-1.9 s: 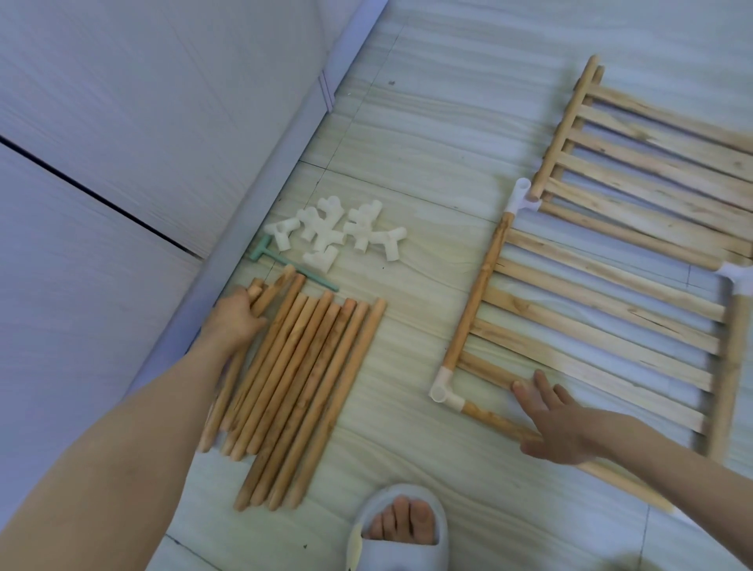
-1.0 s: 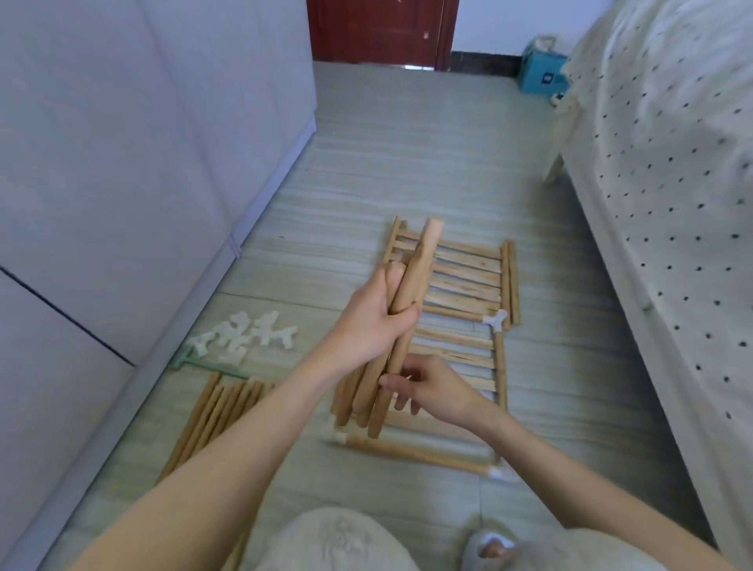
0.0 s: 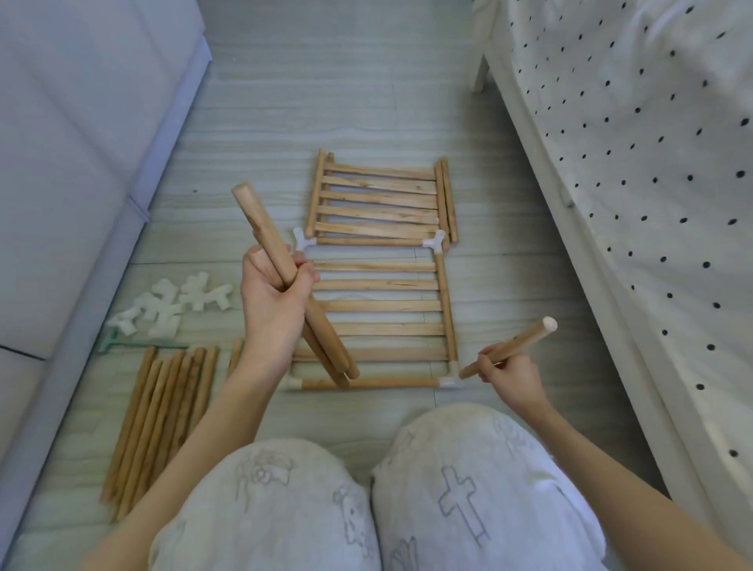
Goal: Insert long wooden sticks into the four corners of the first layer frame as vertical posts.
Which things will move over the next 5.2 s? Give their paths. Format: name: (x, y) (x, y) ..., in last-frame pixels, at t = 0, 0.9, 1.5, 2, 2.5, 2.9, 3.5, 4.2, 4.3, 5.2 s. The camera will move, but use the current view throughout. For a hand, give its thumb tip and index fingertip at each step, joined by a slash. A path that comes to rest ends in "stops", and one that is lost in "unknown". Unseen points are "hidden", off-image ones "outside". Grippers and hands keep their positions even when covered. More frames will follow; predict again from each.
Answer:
long wooden stick: (508, 350) (489, 354) stops
long wooden stick: (308, 312) (313, 323) (285, 316) (281, 321) (240, 348) (241, 357) (288, 378) stops
long wooden stick: (300, 320) (306, 334) (262, 324) (163, 378) (167, 382) (161, 382) (182, 334) (311, 201) (300, 193) (255, 203)
long wooden stick: (292, 278) (298, 289) (240, 285) (129, 357) (136, 371) (126, 371) (157, 320) (268, 277) (284, 300) (271, 322)
left hand: (310, 264)/(288, 249) (319, 278)/(303, 261) (281, 267)/(264, 241) (167, 343)/(161, 337) (175, 361)/(172, 357) (164, 363)/(159, 357) (206, 313)/(202, 296) (275, 307)/(284, 286) (292, 322)/(298, 293) (294, 334)/(302, 304)
right hand: (482, 358)/(476, 360) (466, 364)/(467, 368) (304, 334)/(307, 340) (278, 347)/(276, 344) (255, 373)/(269, 369) (258, 375)/(269, 374) (310, 386)/(296, 379) (301, 228)/(299, 230) (292, 218)/(290, 220) (262, 235)/(272, 233)

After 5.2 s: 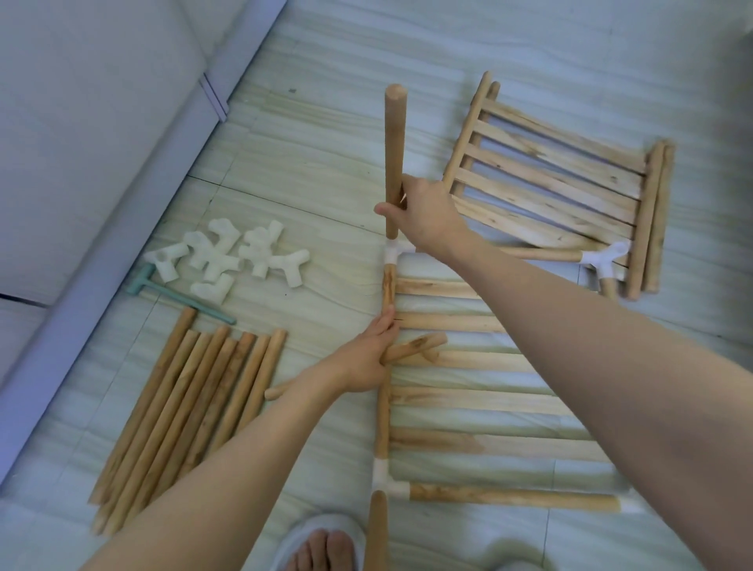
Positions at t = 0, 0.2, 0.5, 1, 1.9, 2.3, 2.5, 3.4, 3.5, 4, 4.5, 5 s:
long wooden stick: (394, 161) (443, 131) stops
long wooden stick: (359, 366) (386, 324) (428, 255) outside outside outside outside (742, 231) stops
slatted wooden frame with white corner connectors: (497, 365) (502, 368) (502, 368) (509, 368) (489, 383) (485, 386) (487, 386) (486, 378) (489, 369) (492, 353) (494, 348) (495, 367)
white plastic connector: (291, 265) (291, 265) (291, 265) (291, 265) (291, 265) (291, 265) (291, 265) (291, 265) (291, 265) (291, 265) (301, 279) (267, 290)
left hand: (376, 363)/(396, 316) (376, 341)/(408, 319) (445, 253)/(469, 222) (447, 359)/(441, 292) (405, 397)/(442, 321) (399, 397)/(441, 324) (398, 395)/(442, 324) (408, 381)/(376, 297) (412, 370)/(380, 288) (363, 327)/(357, 283) (304, 295)/(304, 262) (276, 302)/(265, 273)
right hand: (376, 204)/(391, 204) (427, 231)/(427, 228) (429, 341)/(421, 312) (625, 235)/(620, 237) (644, 269)/(637, 280) (642, 274)/(642, 279) (642, 272)/(648, 276) (442, 385)/(445, 332) (444, 378)/(449, 324) (445, 361)/(452, 301) (421, 378)/(414, 317) (412, 369)/(413, 348)

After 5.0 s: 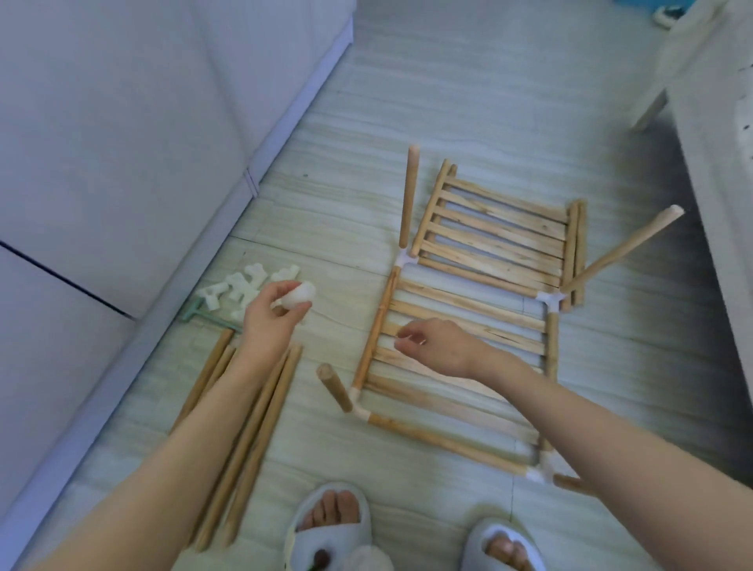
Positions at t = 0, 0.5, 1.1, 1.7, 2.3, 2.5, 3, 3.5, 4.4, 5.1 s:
white plastic connector: (299, 295) (295, 349) (325, 350) (324, 355) (329, 351) (329, 355) (334, 371) (337, 362) (323, 368) (330, 362)
left hand: (305, 302)/(299, 284) (305, 367)/(292, 346) (330, 370)/(318, 319) (333, 378)/(330, 350) (329, 379)/(337, 355) (328, 380)/(338, 364) (332, 394)/(343, 383) (336, 389)/(346, 380) (339, 395)/(346, 394) (337, 396)/(347, 393)
right hand: (392, 339)/(394, 334) (359, 401)/(352, 360) (366, 357)/(351, 354) (329, 374)/(335, 359) (327, 367)/(324, 302) (324, 374)/(322, 303) (329, 395)/(332, 332) (326, 377)/(326, 320) (328, 374)/(322, 360) (307, 371)/(347, 364)

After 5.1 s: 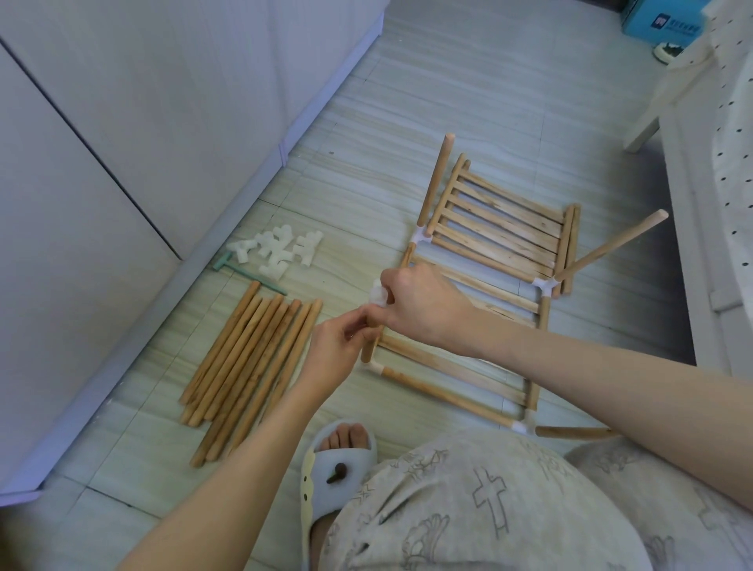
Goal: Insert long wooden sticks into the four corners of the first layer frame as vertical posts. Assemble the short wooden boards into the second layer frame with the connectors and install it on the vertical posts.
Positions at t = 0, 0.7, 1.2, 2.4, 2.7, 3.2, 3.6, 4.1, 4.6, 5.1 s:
white plastic connector: (379, 294) (377, 302) (380, 297) (392, 315) (394, 318) (393, 312) (388, 306) (390, 308) (377, 306) (374, 315)
left hand: (373, 330)/(385, 325) (374, 331)/(386, 317) (375, 326)/(387, 309) (372, 269)/(386, 285) (372, 271)/(390, 291) (375, 261)/(397, 287) (392, 263)/(404, 279) (381, 252)/(395, 271) (392, 266)/(404, 274) (408, 292)/(412, 264)
right hand: (361, 299)/(393, 297) (376, 307)/(373, 291) (373, 305)/(384, 301) (387, 320)/(392, 316) (387, 324)/(394, 320) (389, 331)/(399, 315) (365, 330)/(367, 328) (357, 321)/(357, 319) (379, 335)/(375, 313) (467, 260)/(472, 244)

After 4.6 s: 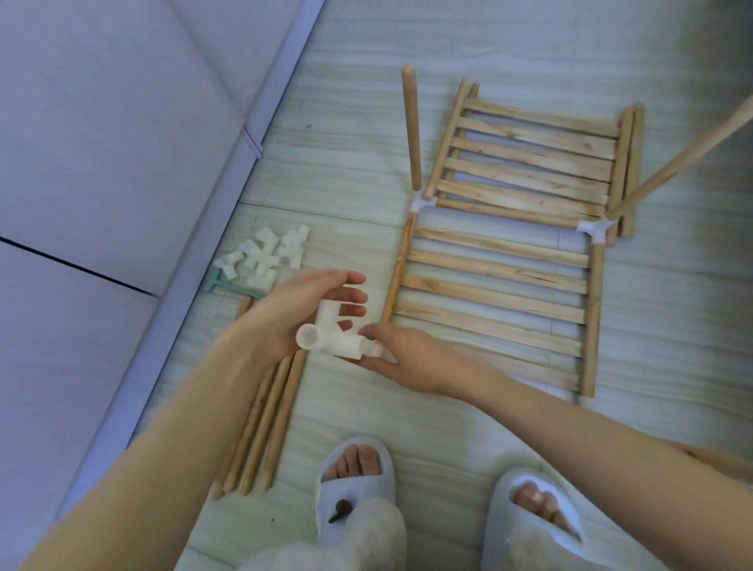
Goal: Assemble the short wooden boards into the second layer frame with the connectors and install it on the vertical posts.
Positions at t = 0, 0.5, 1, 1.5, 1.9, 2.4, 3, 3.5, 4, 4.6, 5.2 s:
white plastic connector: (329, 336) (328, 348) (328, 348) (328, 348) (328, 348) (328, 348) (328, 348) (328, 348) (328, 348) (349, 344) (344, 339)
slatted wooden panel: (532, 159) (526, 159) (528, 158) (534, 109) (562, 58) (613, 26) (643, 22) (634, 121) (572, 214) (519, 239) (586, 212)
left hand: (350, 274)/(366, 282) (407, 280)/(409, 244) (408, 300)/(409, 257) (411, 275)/(409, 254) (409, 156)/(415, 146) outside outside (431, 119)/(471, 130) (390, 250)/(395, 257) (342, 308)/(371, 307) (340, 304)/(368, 299)
right hand: (359, 354)/(357, 324) (479, 223)/(485, 199) (471, 203)/(491, 192) (485, 115)/(504, 116) (483, 42)/(508, 49) (483, 47)/(496, 16) outside (647, 127)/(627, 158) (578, 198)/(559, 242) (516, 232)/(501, 268) (564, 174)/(568, 222)

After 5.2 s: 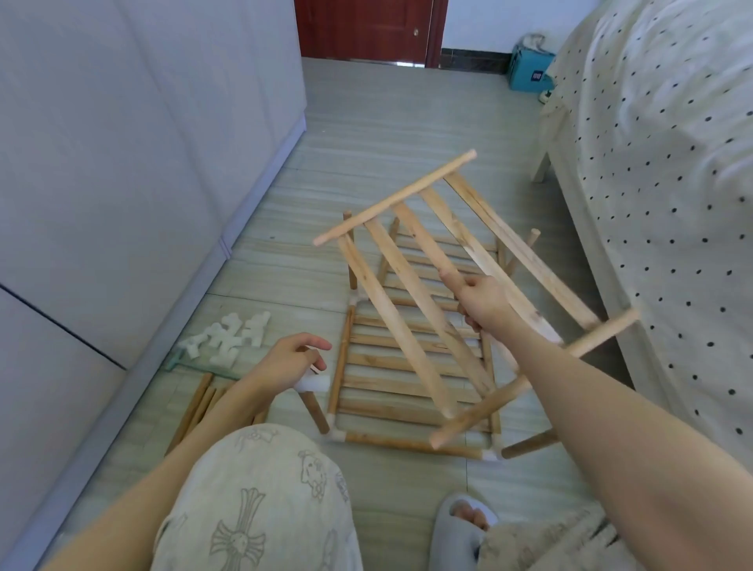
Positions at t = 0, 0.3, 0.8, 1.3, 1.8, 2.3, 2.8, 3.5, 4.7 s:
white plastic connector: (311, 380) (305, 372) (309, 379) (309, 376) (305, 381) (305, 387) (311, 387) (311, 375) (305, 365)
slatted wooden panel: (465, 294) (479, 288) (456, 290) (438, 280) (430, 282) (425, 287) (428, 286) (426, 289) (425, 294)
left hand: (310, 352)/(329, 348) (283, 320)/(286, 325) (324, 311)/(335, 325) (327, 326)/(328, 331) (314, 340)/(325, 353) (315, 331)/(324, 346) (311, 318)/(326, 330) (284, 327)/(310, 317) (291, 332)/(290, 338)
right hand: (441, 269)/(449, 296) (440, 284)/(476, 307) (429, 289)/(467, 305) (417, 277)/(446, 285) (407, 280)/(434, 285) (404, 286)/(428, 291) (405, 285)/(430, 289) (397, 290)/(426, 294) (398, 327)/(401, 284)

